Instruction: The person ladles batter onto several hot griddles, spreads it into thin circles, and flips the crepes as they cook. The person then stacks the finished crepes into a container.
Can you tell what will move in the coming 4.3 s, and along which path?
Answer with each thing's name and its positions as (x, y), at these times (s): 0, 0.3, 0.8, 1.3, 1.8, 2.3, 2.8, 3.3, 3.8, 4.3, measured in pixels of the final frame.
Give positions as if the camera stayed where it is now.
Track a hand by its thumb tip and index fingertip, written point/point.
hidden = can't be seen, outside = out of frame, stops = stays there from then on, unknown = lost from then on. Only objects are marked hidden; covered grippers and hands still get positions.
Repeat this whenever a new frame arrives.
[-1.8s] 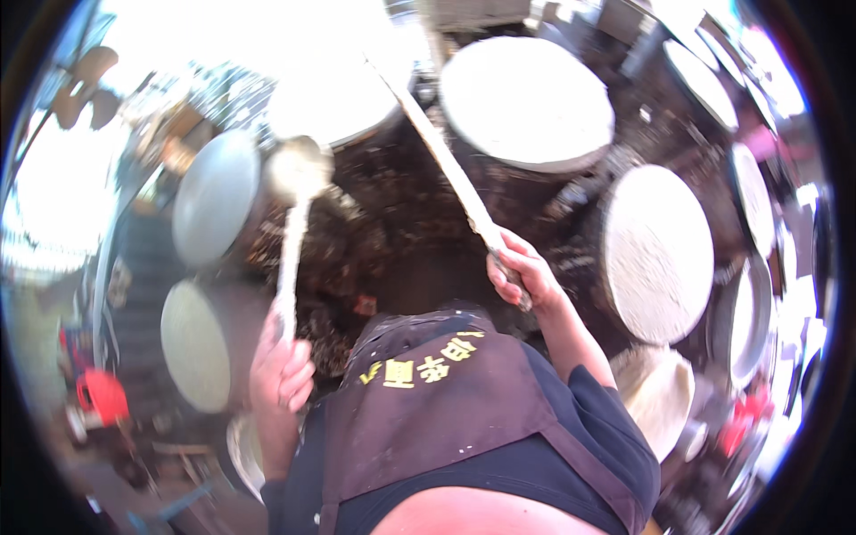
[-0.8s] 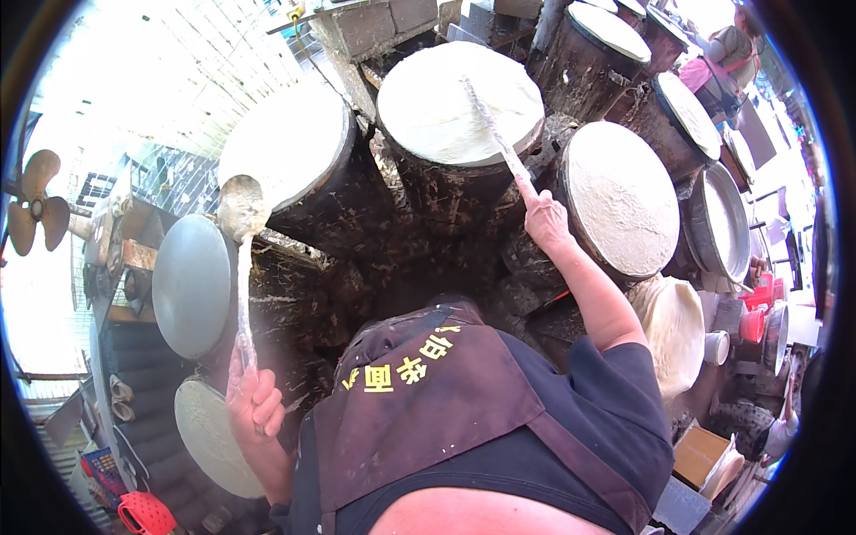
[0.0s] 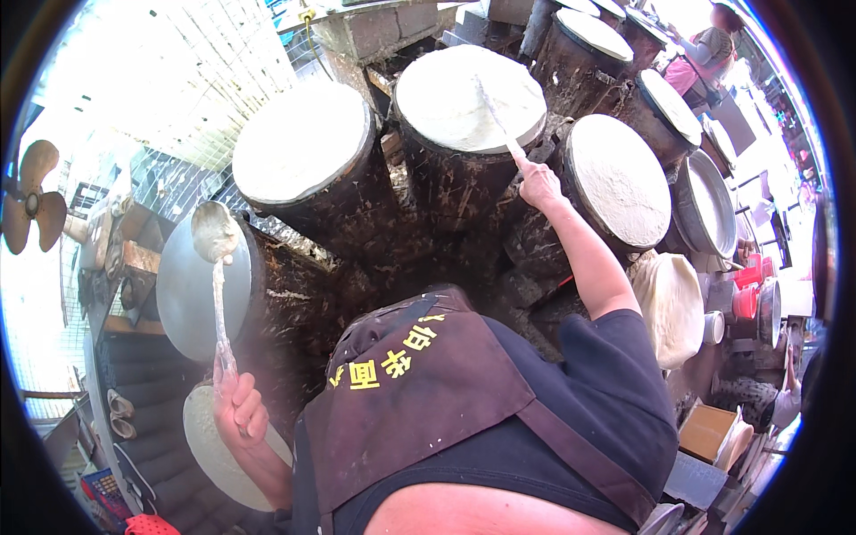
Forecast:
long-handled metal ladle: (218, 285) (196, 294) (207, 298) (196, 292) (195, 290) (190, 282) (135, 271) (184, 263) (136, 312) (155, 415)
long flat batter spreader: (506, 134) (504, 137) (496, 132) (495, 149) (510, 136) (499, 151) (373, 154) (246, 244) (246, 240) (231, 252)
left hand: (224, 376)/(227, 353) (201, 382)/(205, 358) (209, 391)/(214, 370) (202, 376)/(207, 352) (201, 376)/(212, 369) (196, 368)/(204, 339) (168, 335)/(156, 310) (210, 304)/(191, 291) (173, 351)/(160, 342) (218, 477)/(208, 456)
right hand: (530, 184)/(516, 151) (523, 186)/(512, 156) (508, 178)/(502, 148) (502, 170)/(498, 166) (513, 161)/(513, 138) (512, 191)/(509, 157) (412, 185)/(392, 162) (306, 257)/(284, 247) (305, 264)/(282, 249) (268, 265)/(251, 255)

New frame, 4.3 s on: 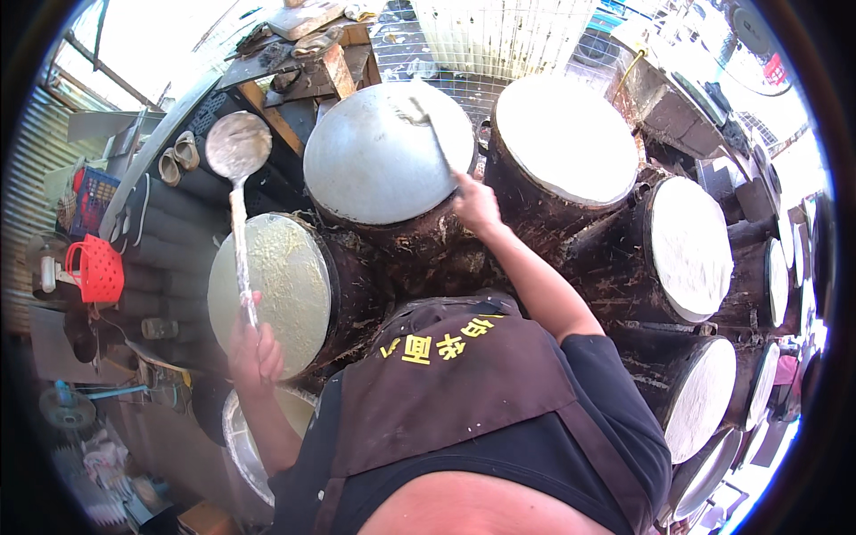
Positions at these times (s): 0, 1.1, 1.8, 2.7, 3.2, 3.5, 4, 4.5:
long-handled metal ladle: (238, 214) (155, 277) (168, 296) (191, 326) (191, 320) (189, 316) (201, 322) (230, 267)
long flat batter spreader: (443, 154) (401, 141) (376, 137) (364, 155) (374, 163) (372, 165) (398, 163) (453, 169)
left hand: (247, 326)/(252, 294) (225, 396)/(222, 352) (279, 422)/(265, 375) (309, 441)/(290, 393) (315, 440)/(297, 393) (314, 438)/(298, 390) (335, 444)/(316, 396) (326, 414)/(324, 362)
right hand: (462, 198)/(455, 173) (437, 159)/(420, 143) (422, 159)/(403, 149) (428, 153)/(406, 154) (447, 144)/(430, 140) (441, 142)/(425, 148) (460, 119)/(451, 127) (535, 137)/(522, 143)

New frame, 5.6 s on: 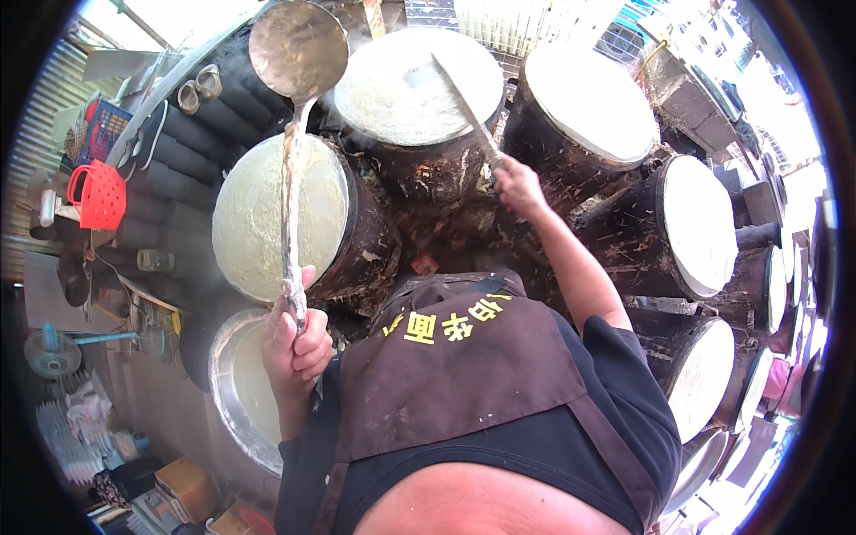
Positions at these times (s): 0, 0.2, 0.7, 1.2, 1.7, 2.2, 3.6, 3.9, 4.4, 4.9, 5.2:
long-handled metal ladle: (292, 160) (292, 156) (312, 123) (342, 87) (352, 93) (357, 80) (379, 120) (382, 98) (402, 101) (387, 157) (441, 157)
long flat batter spreader: (472, 118) (442, 145) (453, 121) (460, 85) (489, 83) (492, 78) (481, 96) (483, 101) (487, 113) (492, 127) (404, 131)
left hand: (276, 316)/(308, 270) (282, 316)/(312, 269) (313, 300)/(331, 246) (347, 266)/(359, 213) (353, 252)/(369, 210) (347, 229)/(362, 195) (374, 168)/(378, 161) (393, 135)/(385, 127) (370, 154)/(403, 138) (329, 243)/(354, 222) (368, 213)/(393, 212)
right hand: (496, 170)/(493, 156) (490, 196)/(483, 179) (508, 159)/(500, 145) (508, 117)/(499, 108) (509, 130)/(507, 108) (502, 112)/(492, 91) (516, 147)/(505, 120) (499, 161)/(497, 136) (500, 160)/(499, 131) (506, 184)/(502, 156) (464, 208)/(446, 170)

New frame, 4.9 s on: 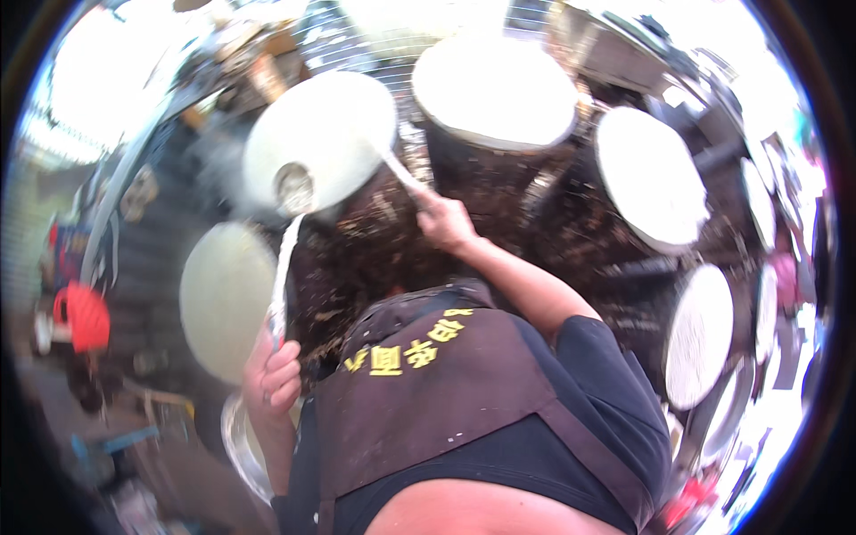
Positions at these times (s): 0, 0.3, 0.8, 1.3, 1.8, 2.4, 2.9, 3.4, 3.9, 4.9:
long-handled metal ladle: (288, 243) (340, 222) (377, 197) (404, 187) (422, 162) (467, 144) (451, 169) (511, 242) (589, 282) (548, 322)
long flat batter spreader: (395, 163) (290, 217) (288, 306) (339, 281) (361, 262) (403, 238) (375, 260) (407, 298) (495, 342) (464, 388)
large pale crepe: (651, 177) (651, 177) (651, 177) (651, 177) (656, 179) (661, 182) (650, 245) (579, 363) (656, 417) (652, 464)
left hand: (263, 336)/(277, 312) (291, 296)/(312, 289) (319, 288)/(339, 277) (362, 263)/(375, 238) (356, 239)/(393, 231) (392, 211)/(438, 218) (368, 229)/(379, 278) (412, 266)/(414, 314) (500, 309)/(528, 344) (477, 379)/(493, 356)
right hand: (426, 215)/(414, 188) (373, 267)/(340, 239) (355, 373)/(341, 352) (659, 417)/(622, 423) (642, 242)/(643, 220) (686, 209)/(683, 210) (655, 286)/(658, 288) (595, 368)/(594, 363) (657, 473)/(658, 468) (643, 446)/(652, 443)

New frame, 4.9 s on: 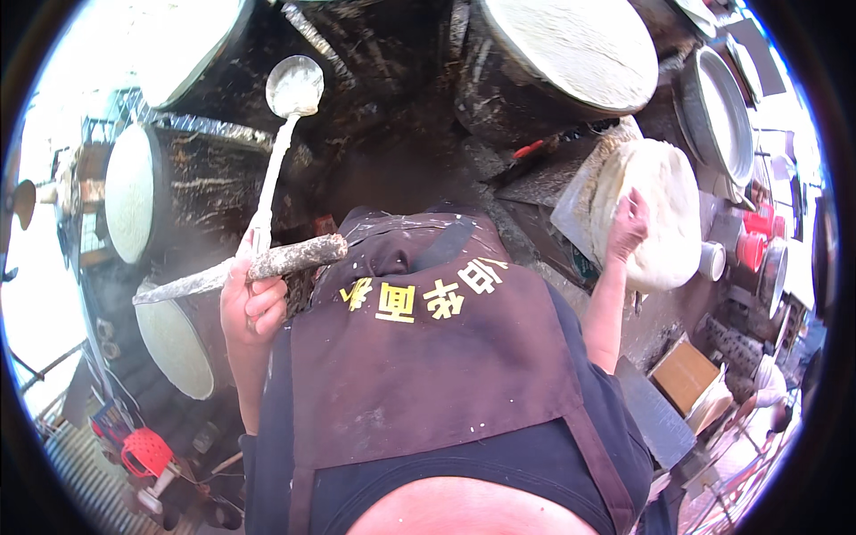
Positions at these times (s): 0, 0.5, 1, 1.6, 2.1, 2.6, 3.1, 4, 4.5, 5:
long-handled metal ladle: (277, 158) (268, 183) (255, 180) (237, 207) (221, 217) (271, 211) (339, 160) (382, 173) (308, 298) (262, 440)
long flat batter spreader: (241, 272) (253, 302) (251, 312) (275, 334) (266, 337) (252, 336) (284, 285) (332, 319) (325, 387) (271, 343)
large pale crepe: (659, 214) (682, 223) (682, 223) (682, 223) (682, 223) (682, 223) (682, 223) hidden hidden hidden
large pale golden crepe: (187, 47) (187, 47) (187, 47) (270, 29) (264, 25) (443, 151) (599, 194) (629, 217) (655, 213) (655, 213)
left hand: (240, 256)/(255, 226) (250, 283)/(261, 253) (254, 290)/(262, 262) (264, 313)/(263, 281) (257, 322)/(249, 289) (268, 316)/(271, 279) (278, 270)/(302, 239) (316, 298)/(345, 324) (310, 374)/(345, 379) (332, 450)/(308, 452)
right hand: (624, 198)/(634, 189) (589, 148)/(592, 150) (398, 85)/(381, 65) (275, 19)/(251, 24) (274, 4)/(267, 8) (481, 137)/(467, 133) (658, 213)/(663, 199) (676, 261)/(676, 261) (399, 389)/(366, 348) (384, 360)/(355, 342)

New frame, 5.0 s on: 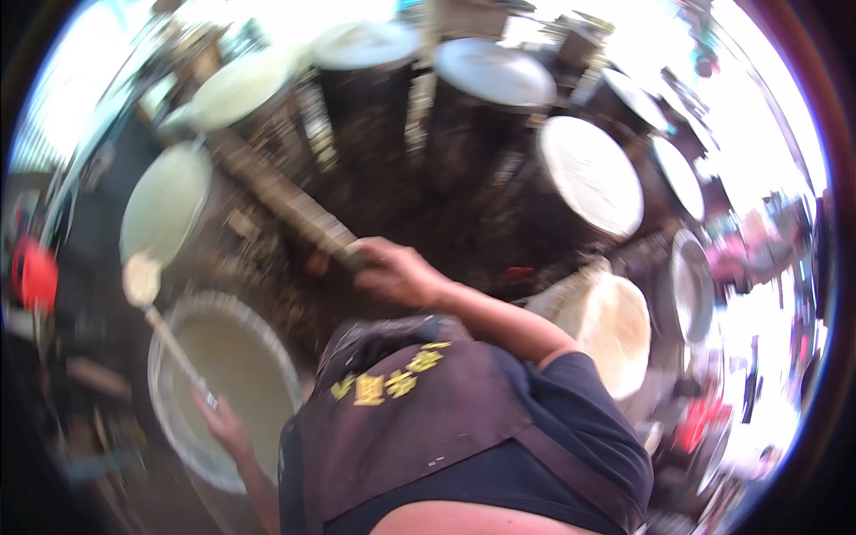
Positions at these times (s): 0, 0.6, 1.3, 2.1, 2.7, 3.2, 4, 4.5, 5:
long-handled metal ladle: (163, 332) (273, 390) (260, 380) (204, 409) (211, 194) (353, 23) outside (280, 16) (229, 17)
long flat batter spreader: (292, 203) (283, 271) (287, 339) (282, 357) (271, 170) (403, 35) (401, 61) (396, 53) (387, 47)
left hand: (219, 400)/(193, 385) (307, 436)/(287, 423) (282, 406)/(281, 387) (251, 430)/(233, 417) (216, 243)/(214, 225) (341, 52)/(348, 49) (319, 15)/(314, 5) (248, 52)/(262, 50) (208, 67)/(224, 60)
right hand: (363, 284)/(349, 257) (348, 309)/(336, 296) (356, 330)/(328, 322) (343, 320)/(319, 327) (341, 194)/(323, 175) (429, 81)/(428, 59) (407, 95)/(411, 80) (391, 78)/(399, 67) (387, 69)/(389, 60)

